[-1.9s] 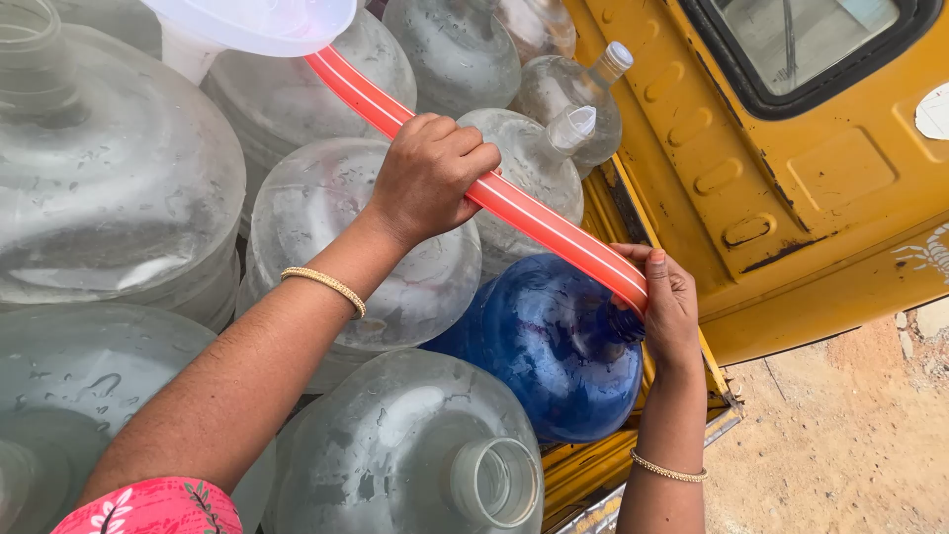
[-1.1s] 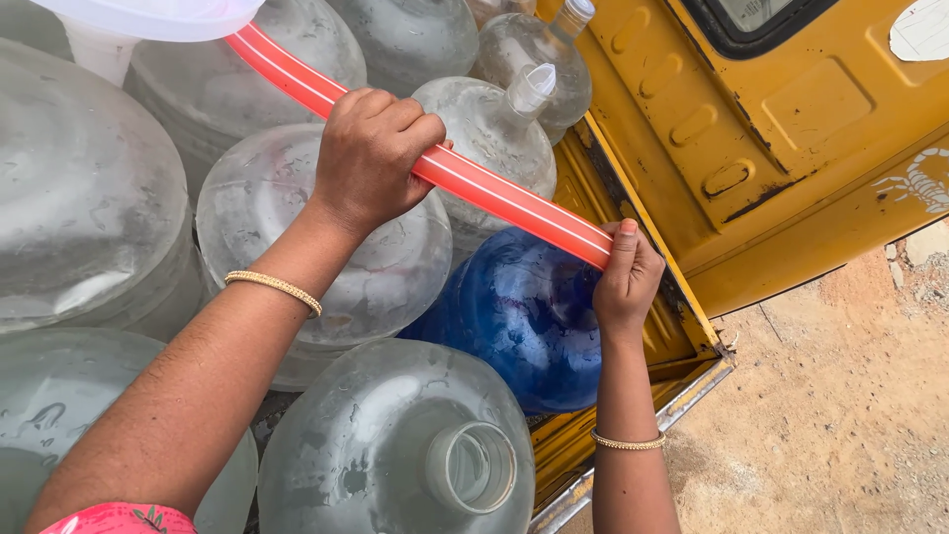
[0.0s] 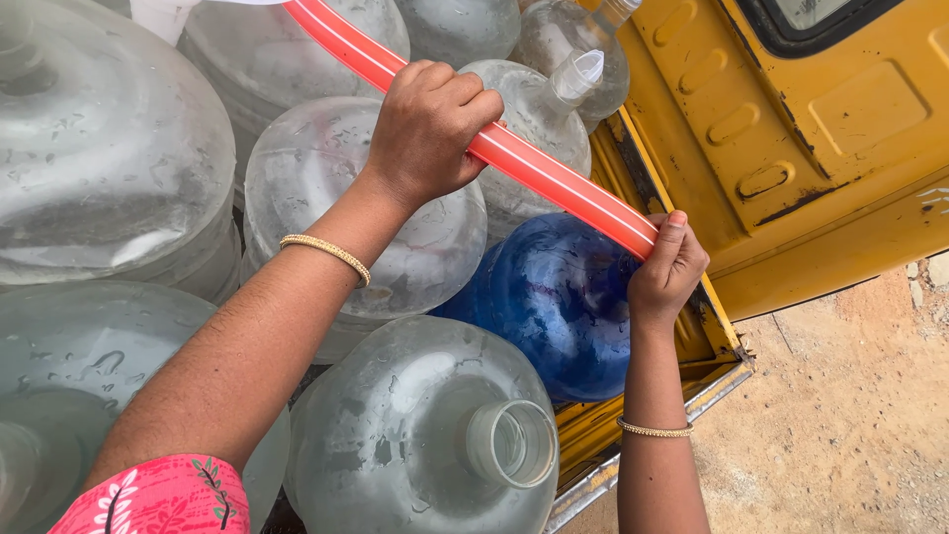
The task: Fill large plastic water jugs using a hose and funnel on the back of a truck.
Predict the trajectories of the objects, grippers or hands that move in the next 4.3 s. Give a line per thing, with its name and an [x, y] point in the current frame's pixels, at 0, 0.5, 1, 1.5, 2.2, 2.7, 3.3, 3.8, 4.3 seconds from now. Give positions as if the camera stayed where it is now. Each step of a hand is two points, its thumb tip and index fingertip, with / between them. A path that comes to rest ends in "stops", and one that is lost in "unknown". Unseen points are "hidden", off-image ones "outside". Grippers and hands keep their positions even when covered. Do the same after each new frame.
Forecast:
red hose with white stripes: [497, 147] [498, 146] [497, 145] [496, 144] [494, 140] [501, 142] [510, 145] [513, 151] [532, 166]
left hand: [496, 128]/[482, 123] [491, 128]/[481, 120] [492, 126]/[480, 117] [490, 123]/[479, 117] [484, 123]/[473, 122] [479, 125]/[470, 124] [491, 122]/[488, 126] [504, 149]/[493, 132] [513, 157]/[533, 131]

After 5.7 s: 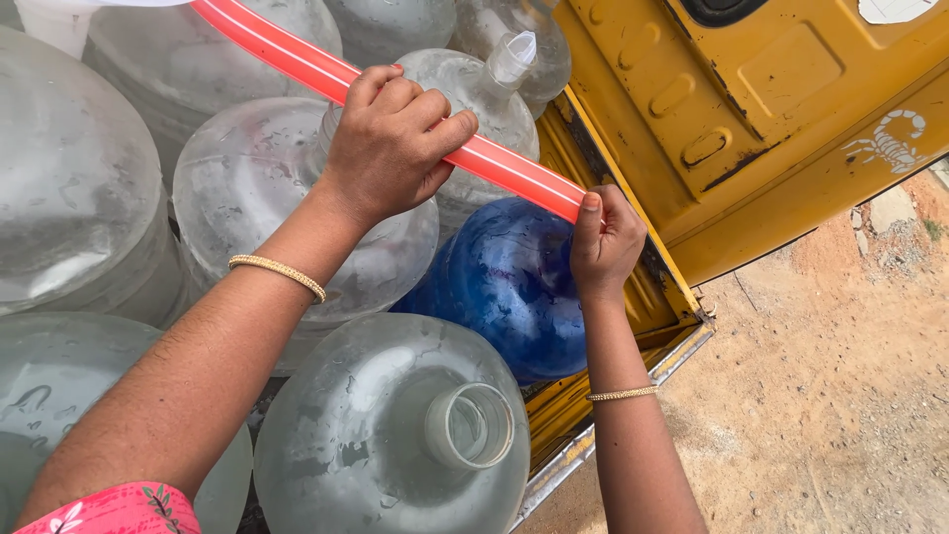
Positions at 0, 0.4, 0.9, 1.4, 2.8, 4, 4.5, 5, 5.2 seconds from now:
red hose with white stripes: [477, 156] [478, 155] [480, 163] [485, 177] [477, 184] stops
left hand: [457, 146]/[465, 127] [463, 149]/[468, 125] [454, 142]/[466, 127] [454, 153]/[466, 141] [449, 148]/[458, 149] [452, 149]/[465, 145] stops
right hand: [591, 192]/[586, 212] [592, 191]/[584, 210] [568, 208]/[588, 212] [575, 215]/[591, 223] [577, 234]/[591, 234] stops

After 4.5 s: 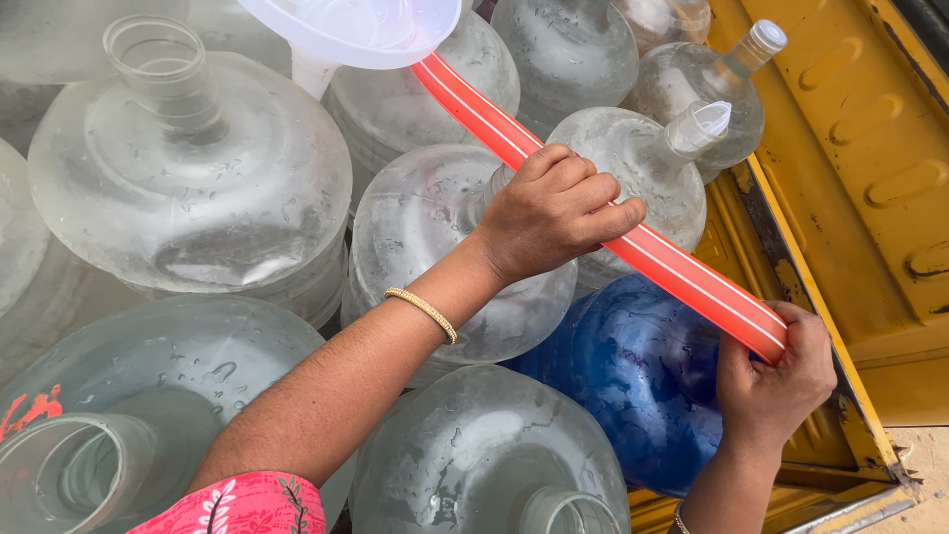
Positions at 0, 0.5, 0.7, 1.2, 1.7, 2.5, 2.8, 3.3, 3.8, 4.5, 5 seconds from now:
left hand: [619, 213]/[637, 207] [616, 211]/[636, 205] [615, 214]/[636, 207] [616, 212]/[635, 206] [620, 214]/[638, 210] [618, 214]/[639, 208] [621, 214]/[642, 211] [623, 216]/[638, 211] [619, 215]/[635, 212] [614, 219]/[619, 217] [615, 217]/[622, 214]

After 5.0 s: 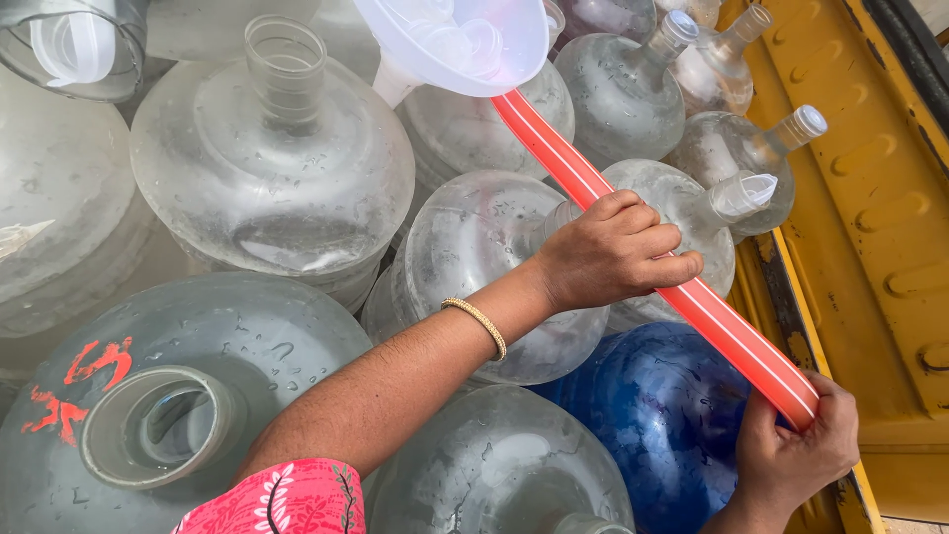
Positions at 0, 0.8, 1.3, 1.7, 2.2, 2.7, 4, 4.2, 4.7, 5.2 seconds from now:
left hand: [675, 265]/[684, 264] [677, 257]/[699, 257] [675, 269]/[705, 255] [684, 260]/[705, 256] [678, 265]/[704, 257] [681, 271]/[704, 255] [681, 266]/[698, 256] [681, 262]/[698, 256] [677, 272]/[693, 258] [667, 266]/[665, 252]
right hand: [772, 386]/[792, 393] [773, 373]/[799, 378] [776, 368]/[805, 369] [784, 366]/[802, 372] [780, 367]/[797, 373] [778, 368]/[798, 373] [772, 367]/[797, 373] [772, 370]/[796, 374] [771, 368]/[790, 378] [748, 374]/[765, 372]

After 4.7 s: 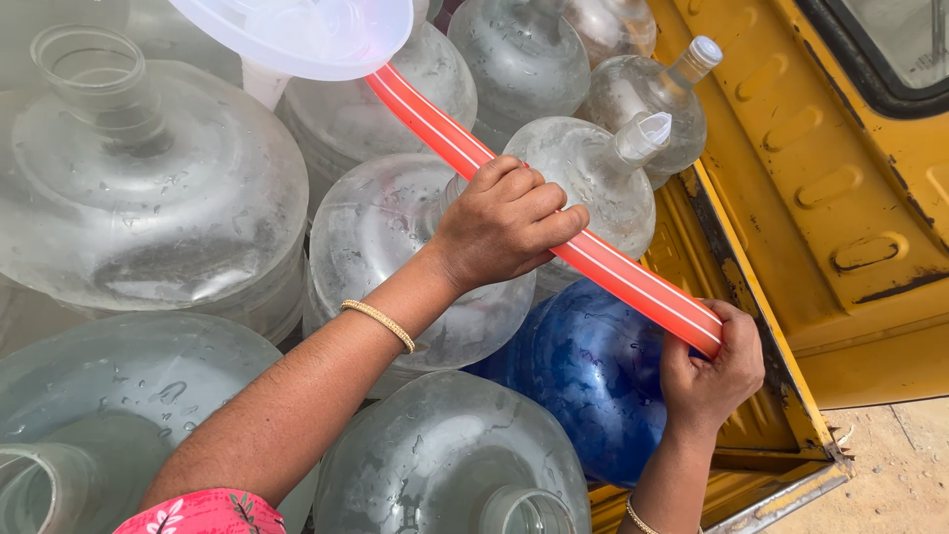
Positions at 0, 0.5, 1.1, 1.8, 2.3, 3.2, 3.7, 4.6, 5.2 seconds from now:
red hose with white stripes: [578, 251] [581, 241] [557, 212] [540, 211] [557, 209] [553, 197] [547, 196] [533, 196] [542, 205]
left hand: [570, 232]/[579, 216] [564, 228]/[557, 213] [519, 205]/[521, 195] [515, 204]/[503, 197] [517, 208]/[519, 198] [529, 192]/[524, 171] [519, 194]/[507, 180] [527, 189]/[504, 182] [501, 195]/[504, 184]
right hand: [682, 309]/[699, 314] [663, 318]/[679, 313] [677, 312]/[692, 323] [666, 309]/[690, 323] [672, 315]/[689, 325] [673, 306]/[690, 314] [675, 302]/[695, 328] stops

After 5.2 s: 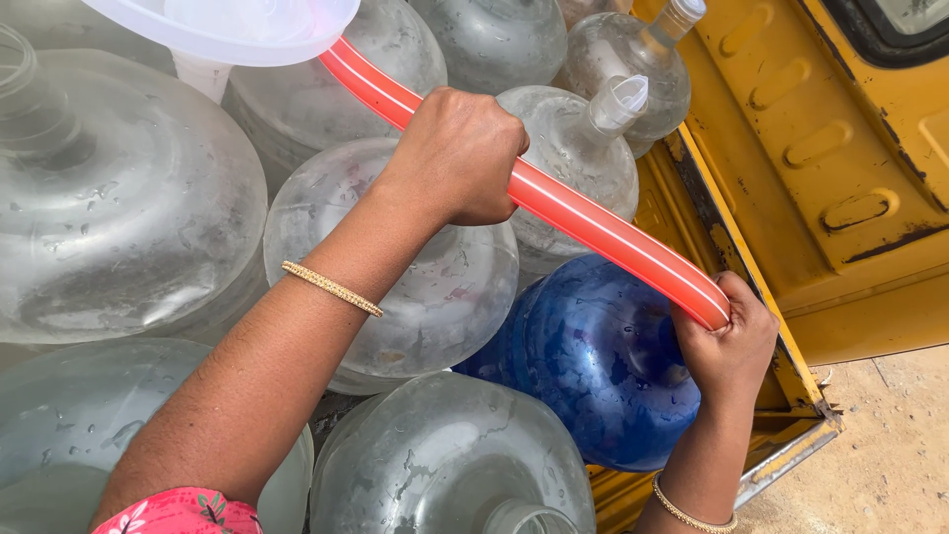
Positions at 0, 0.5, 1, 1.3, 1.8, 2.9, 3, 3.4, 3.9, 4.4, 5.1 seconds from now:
red hose with white stripes: [534, 190] [535, 188] [529, 182] [530, 183] [531, 171] [562, 205] [561, 207] [564, 206] [558, 206] [558, 201] [551, 191]
left hand: [489, 182]/[492, 170] [498, 181]/[504, 168] [506, 182]/[506, 161] [512, 182]/[508, 165] [513, 176]/[505, 158] [539, 202]/[546, 177] [536, 199]/[542, 179] [535, 198]/[547, 178] [531, 199]/[539, 180] [533, 200]/[538, 177] [533, 181]/[524, 170]
right hand: [678, 289]/[701, 309] [681, 288]/[702, 306] [673, 280]/[693, 299] [676, 280]/[691, 298] [689, 274]/[700, 278] [671, 315]/[682, 290] [665, 312]/[677, 293] [661, 312]/[672, 290] [665, 317]/[678, 292] [728, 307]/[693, 276] [707, 281]/[681, 266]

